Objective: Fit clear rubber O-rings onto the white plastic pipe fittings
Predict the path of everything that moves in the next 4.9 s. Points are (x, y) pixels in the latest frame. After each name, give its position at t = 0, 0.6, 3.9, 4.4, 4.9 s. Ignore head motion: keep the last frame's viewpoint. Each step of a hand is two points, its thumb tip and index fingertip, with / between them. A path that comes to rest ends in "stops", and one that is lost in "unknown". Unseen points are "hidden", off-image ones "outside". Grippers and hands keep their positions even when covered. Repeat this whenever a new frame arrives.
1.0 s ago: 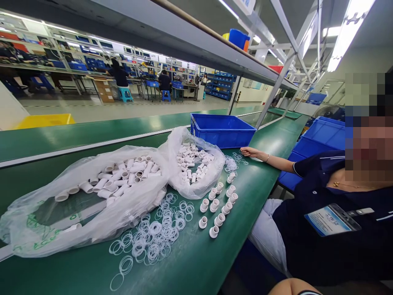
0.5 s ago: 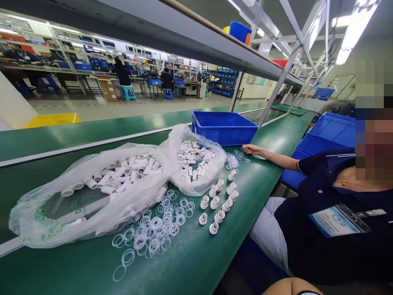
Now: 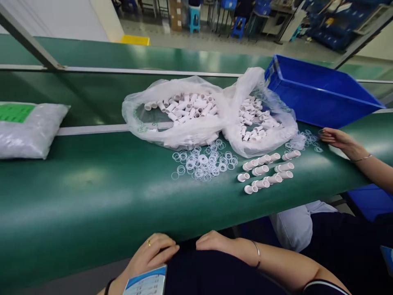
white plastic pipe fitting: hidden (142, 132) hidden hidden (172, 168)
clear rubber O-ring: hidden (174, 158) hidden hidden (175, 166)
left hand: (166, 255)/(181, 249) (147, 134)/(149, 128) unknown
right hand: (196, 240)/(204, 240) (177, 165)/(173, 161) (173, 167)/(172, 163) (170, 167)/(171, 166) (174, 163)/(173, 164)

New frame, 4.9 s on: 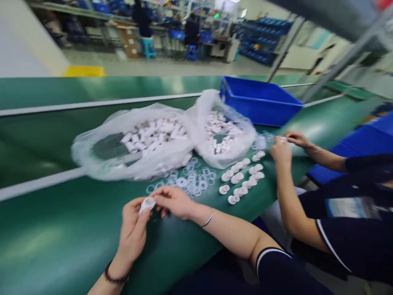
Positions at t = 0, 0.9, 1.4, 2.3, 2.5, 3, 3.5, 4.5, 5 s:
white plastic pipe fitting: (147, 206) (148, 210) (177, 180) hidden hidden hidden hidden (166, 202) (168, 198)
white plastic pipe fitting: hidden hidden hidden hidden hidden hidden (119, 154) (149, 211) (153, 215)
clear rubber O-ring: (150, 202) (148, 202) (176, 179) hidden hidden hidden hidden hidden hidden
left hand: (146, 208)/(146, 201) (141, 201)/(152, 207) (131, 198)/(131, 196) (155, 206)/(156, 205) (145, 201)/(147, 197) (131, 149)/(136, 144) (132, 154)/(127, 157) (153, 206)/(150, 204) (159, 219)/(156, 212)
right hand: (149, 199)/(147, 199) (151, 201)/(148, 200) (166, 183)/(166, 179) (158, 199)/(159, 199) (159, 198)/(160, 198) (163, 197)/(163, 197) (155, 196)/(155, 194) (155, 203)/(154, 204) (155, 202)/(157, 201)

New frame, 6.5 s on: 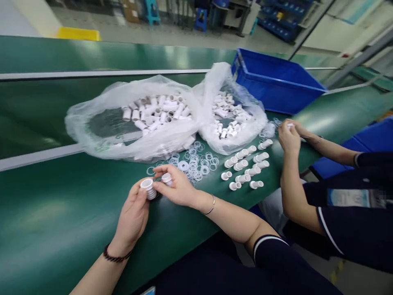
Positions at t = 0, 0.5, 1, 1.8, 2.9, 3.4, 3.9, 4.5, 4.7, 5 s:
white plastic pipe fitting: (166, 179) (146, 183) (122, 188) (161, 227) (281, 185) (267, 189) hidden hidden hidden hidden
white plastic pipe fitting: (148, 188) (150, 196) (121, 178) (157, 218) (281, 175) (273, 184) (248, 183) hidden hidden hidden
clear rubber O-ring: (147, 184) (129, 182) (109, 179) (147, 220) hidden hidden hidden hidden hidden hidden
left hand: (145, 185)/(149, 179) (162, 197)/(154, 185) (120, 179)/(112, 175) (161, 220)/(148, 204) (193, 255)/(197, 246) (191, 252)/(196, 245) (193, 252)/(197, 244) (194, 253)/(197, 246) (194, 254)/(198, 247) (173, 239)/(182, 230)
right hand: (151, 185)/(153, 171) (135, 212)/(137, 183) (196, 146)/(189, 138) (164, 226)/(159, 208) (281, 181)/(278, 172) (267, 183)/(264, 177) (250, 187)/(244, 179) (236, 185)/(234, 179) (212, 178)/(209, 178) (191, 174)/(193, 175)

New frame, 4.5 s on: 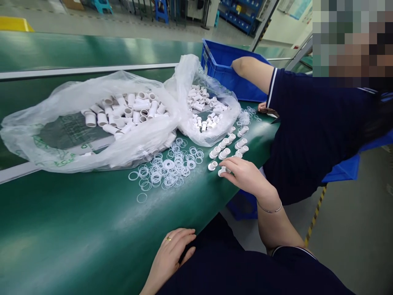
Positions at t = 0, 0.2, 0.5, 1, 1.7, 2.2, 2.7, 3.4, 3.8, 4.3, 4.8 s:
clear rubber O-ring: hidden hidden hidden hidden hidden hidden (161, 180) (158, 194) (151, 191) (146, 189) (148, 188)
left hand: (193, 244)/(195, 237) (193, 245)/(196, 237) (170, 236)/(177, 226) unknown
right hand: (222, 172)/(220, 167) (199, 170)/(196, 170) (178, 171)/(180, 171) (166, 171)/(167, 172) (165, 169)/(164, 171) (162, 177)/(162, 172) (161, 181)/(161, 176) (154, 186)/(152, 186) (152, 184)/(150, 187) stops

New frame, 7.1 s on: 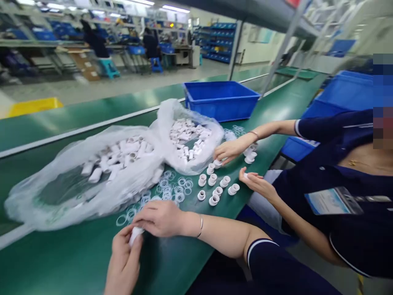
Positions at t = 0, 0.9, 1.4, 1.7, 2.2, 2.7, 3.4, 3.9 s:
white plastic pipe fitting: hidden (148, 223) (145, 226) (147, 224) (144, 228) (138, 233) hidden hidden
white plastic pipe fitting: (136, 236) (138, 247) (127, 245) (128, 242) (127, 248) (125, 236) (196, 178) (227, 153)
clear rubber O-ring: hidden (143, 242) (127, 240) (127, 235) (126, 239) (118, 238) hidden hidden
left hand: (140, 232)/(137, 225) (148, 246)/(139, 242) (133, 245)/(129, 238) (117, 243)/(128, 236) (121, 239)/(131, 243) (116, 238)/(121, 236) (192, 269)/(198, 256) (190, 269)/(197, 257)
right hand: (133, 224)/(133, 222) (133, 232)/(138, 231) (127, 235)/(130, 235) (131, 231)/(131, 232) (129, 237)/(133, 233) (133, 242)/(128, 237) (199, 194)/(201, 188) (224, 158)/(224, 142)

